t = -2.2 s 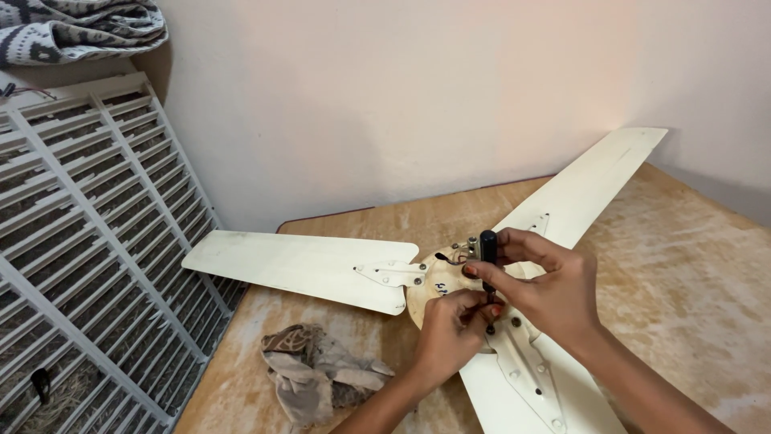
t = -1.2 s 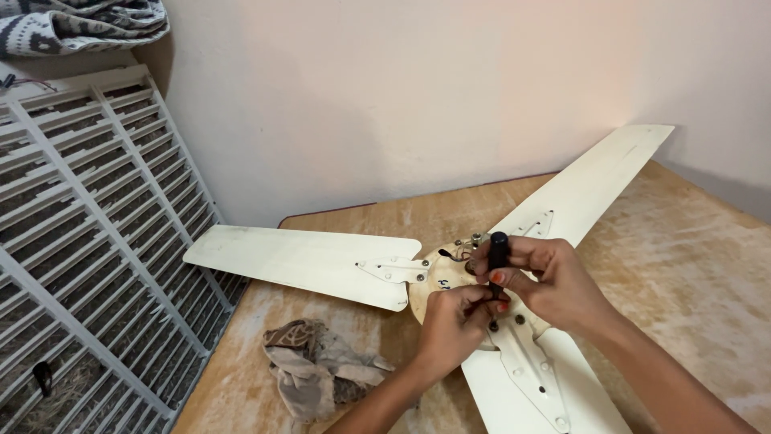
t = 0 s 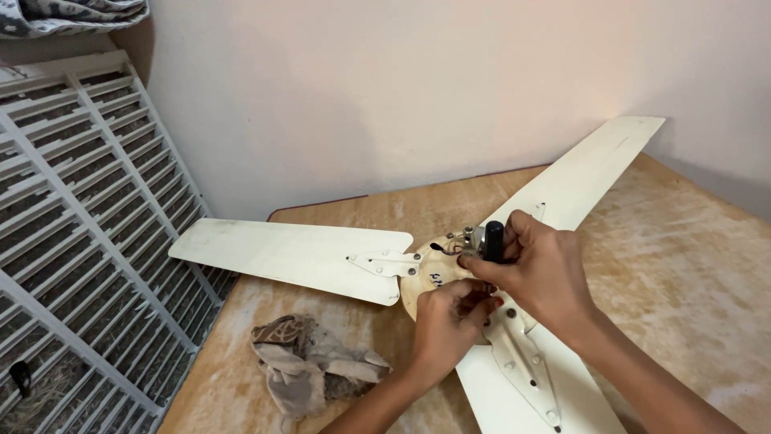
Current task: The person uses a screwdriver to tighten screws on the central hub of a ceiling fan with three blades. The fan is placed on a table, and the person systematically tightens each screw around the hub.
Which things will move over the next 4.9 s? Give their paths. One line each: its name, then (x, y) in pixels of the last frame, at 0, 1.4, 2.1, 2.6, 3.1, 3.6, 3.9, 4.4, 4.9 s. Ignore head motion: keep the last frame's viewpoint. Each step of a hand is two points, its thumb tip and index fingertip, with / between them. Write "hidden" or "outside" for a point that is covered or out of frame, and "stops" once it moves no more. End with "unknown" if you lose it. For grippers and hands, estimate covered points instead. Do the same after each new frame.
black-handled screwdriver: (493, 257) (482, 257) (476, 259) (479, 254) (485, 256) (484, 261) (477, 260) (479, 256) (471, 256)
left hand: (490, 300)/(491, 293) (477, 315)/(490, 305) (481, 316)/(482, 312) (480, 317)/(489, 313) (486, 302)/(488, 299) (475, 300)/(482, 296) (476, 308)/(481, 299) stops
right hand: (470, 260)/(508, 259) (474, 262)/(463, 230) (449, 264)/(473, 230) (475, 255)/(465, 226) (475, 261)/(482, 235) (459, 262)/(494, 259) (454, 268)/(483, 247) (477, 257)/(469, 229) (459, 264)/(473, 234)

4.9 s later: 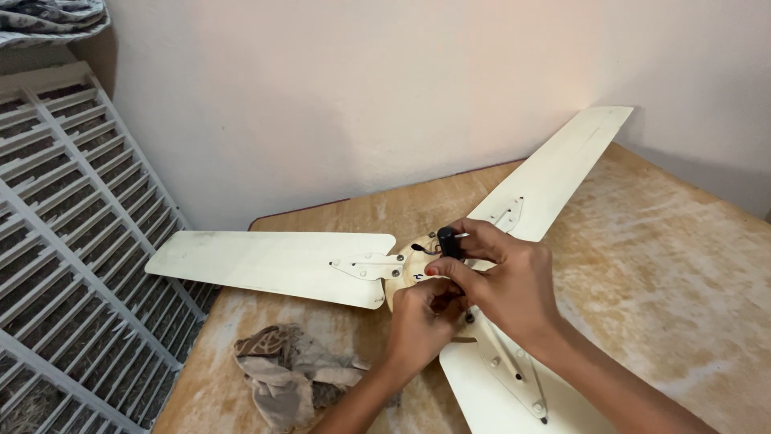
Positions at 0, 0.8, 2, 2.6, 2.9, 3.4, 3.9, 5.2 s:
black-handled screwdriver: (452, 254) (455, 256) (461, 253) (462, 258) (462, 264) (458, 259) (458, 251) (470, 251)
right hand: (439, 263)/(452, 233) (455, 263)/(441, 247) (444, 256)/(466, 238) (452, 247)/(445, 224) (456, 255)/(441, 241) (453, 265)/(444, 245) (444, 260)/(458, 234) (464, 255)/(459, 241)

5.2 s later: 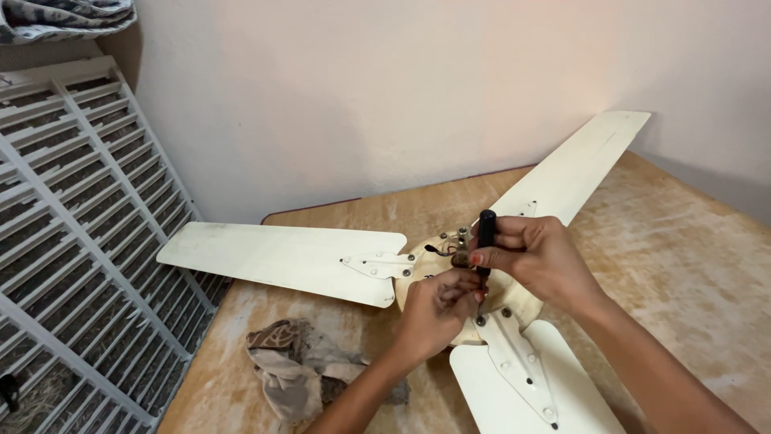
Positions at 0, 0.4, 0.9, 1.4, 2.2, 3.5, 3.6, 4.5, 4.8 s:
black-handled screwdriver: (484, 253) (484, 254) (489, 257) (476, 259) (477, 252) (462, 258) (462, 257) (472, 264) (467, 262)
left hand: (474, 298)/(481, 284) (479, 302)/(483, 290) (477, 302)/(486, 292) (473, 307)/(484, 299) (473, 307)/(484, 299) (473, 312)/(476, 303) (471, 313)/(476, 303) (465, 322)/(482, 311) (466, 312)/(482, 305)
right hand: (479, 257)/(473, 242) (479, 262)/(469, 249) (484, 263)/(465, 243) (468, 268)/(456, 255) (461, 261)/(473, 252) (459, 263)/(445, 247) (459, 265)/(448, 253) (473, 270)/(447, 252) (469, 275)/(456, 259)

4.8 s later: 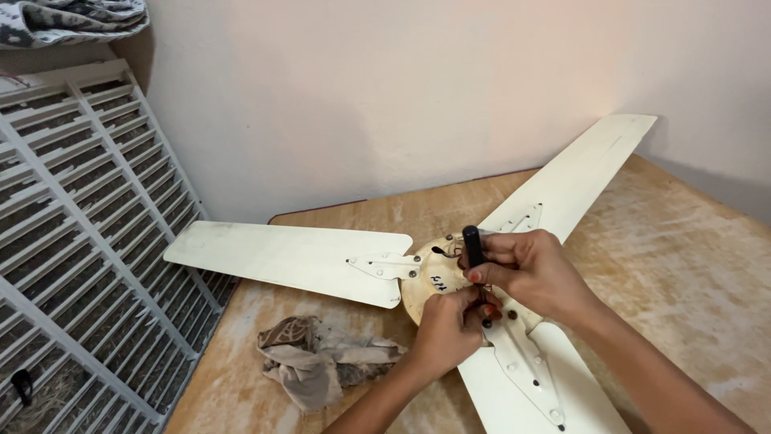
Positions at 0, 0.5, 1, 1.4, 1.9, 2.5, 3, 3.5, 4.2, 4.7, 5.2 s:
black-handled screwdriver: (476, 263) (477, 261) (475, 261) (481, 256) (525, 244) (521, 253) (515, 256) (521, 248) (517, 259) (519, 262) (521, 254)
left hand: (475, 312)/(491, 305) (477, 313)/(490, 308) (481, 320)/(488, 314) (477, 315)/(486, 310) (494, 319)/(489, 297) (492, 294)/(506, 288) (505, 300)/(504, 280) (513, 300)/(516, 290) (506, 304)/(516, 296) (511, 302)/(518, 297) (508, 311)/(516, 296)
right hand: (479, 276)/(466, 260) (476, 272)/(467, 249) (475, 267)/(471, 241) (483, 267)/(482, 249) (512, 251)/(512, 242) (510, 266)/(515, 249) (509, 271)/(517, 255) (499, 255)/(522, 248) (512, 241)/(500, 214) (519, 253)/(508, 225) (529, 247)/(531, 219)

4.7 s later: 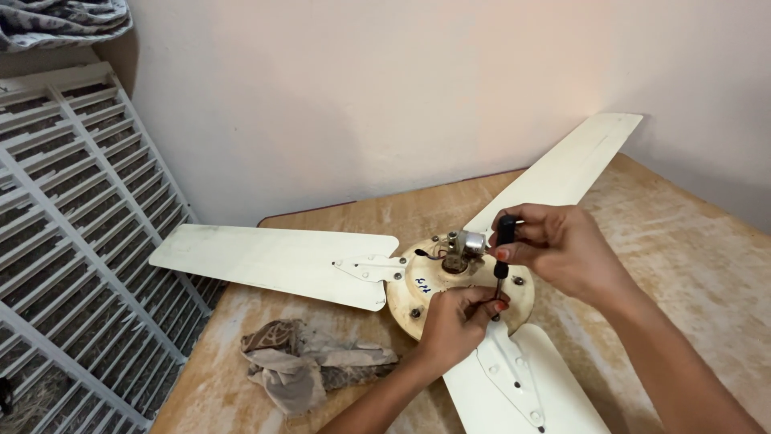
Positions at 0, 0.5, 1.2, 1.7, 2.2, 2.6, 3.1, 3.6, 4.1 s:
black-handled screwdriver: (501, 264) (503, 256) (508, 254) (507, 257) (510, 264) (508, 256) (489, 262) (545, 218) (558, 211)
left hand: (494, 305)/(502, 299) (492, 314)/(500, 298) (493, 314)/(502, 297) (489, 315)/(503, 303) (487, 308)/(501, 295) (488, 310)/(501, 299) (484, 312)/(491, 307) (502, 305)/(506, 295) (500, 257)/(509, 242)
right hand: (500, 255)/(489, 227) (509, 248)/(511, 220) (499, 249)/(521, 221) (483, 250)/(519, 241) (503, 264)/(499, 249) (487, 256)/(510, 245) (467, 285)/(482, 267) (524, 219)/(530, 223) (539, 207)/(552, 215)

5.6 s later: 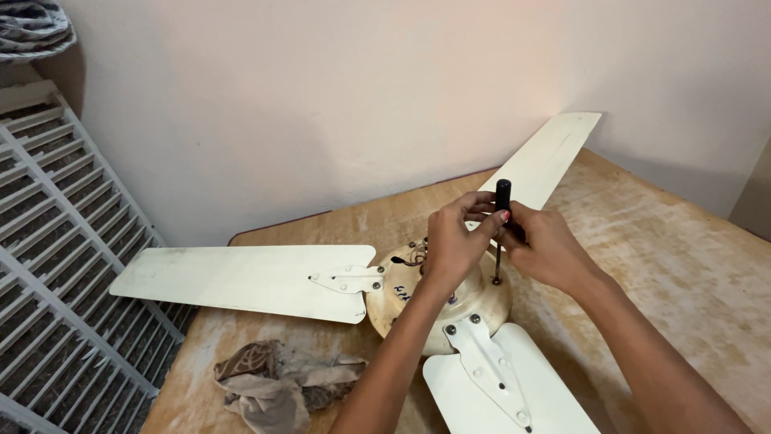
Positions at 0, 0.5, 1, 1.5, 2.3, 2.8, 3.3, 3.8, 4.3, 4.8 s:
right hand: (511, 234)/(506, 233) (500, 238)/(488, 215) (500, 230)/(497, 223) (503, 241)/(492, 228) (490, 239)/(500, 235) (495, 242)/(482, 231) (495, 244)/(496, 235) (494, 235)/(494, 231) (494, 246)/(479, 233) (488, 246)/(490, 237)

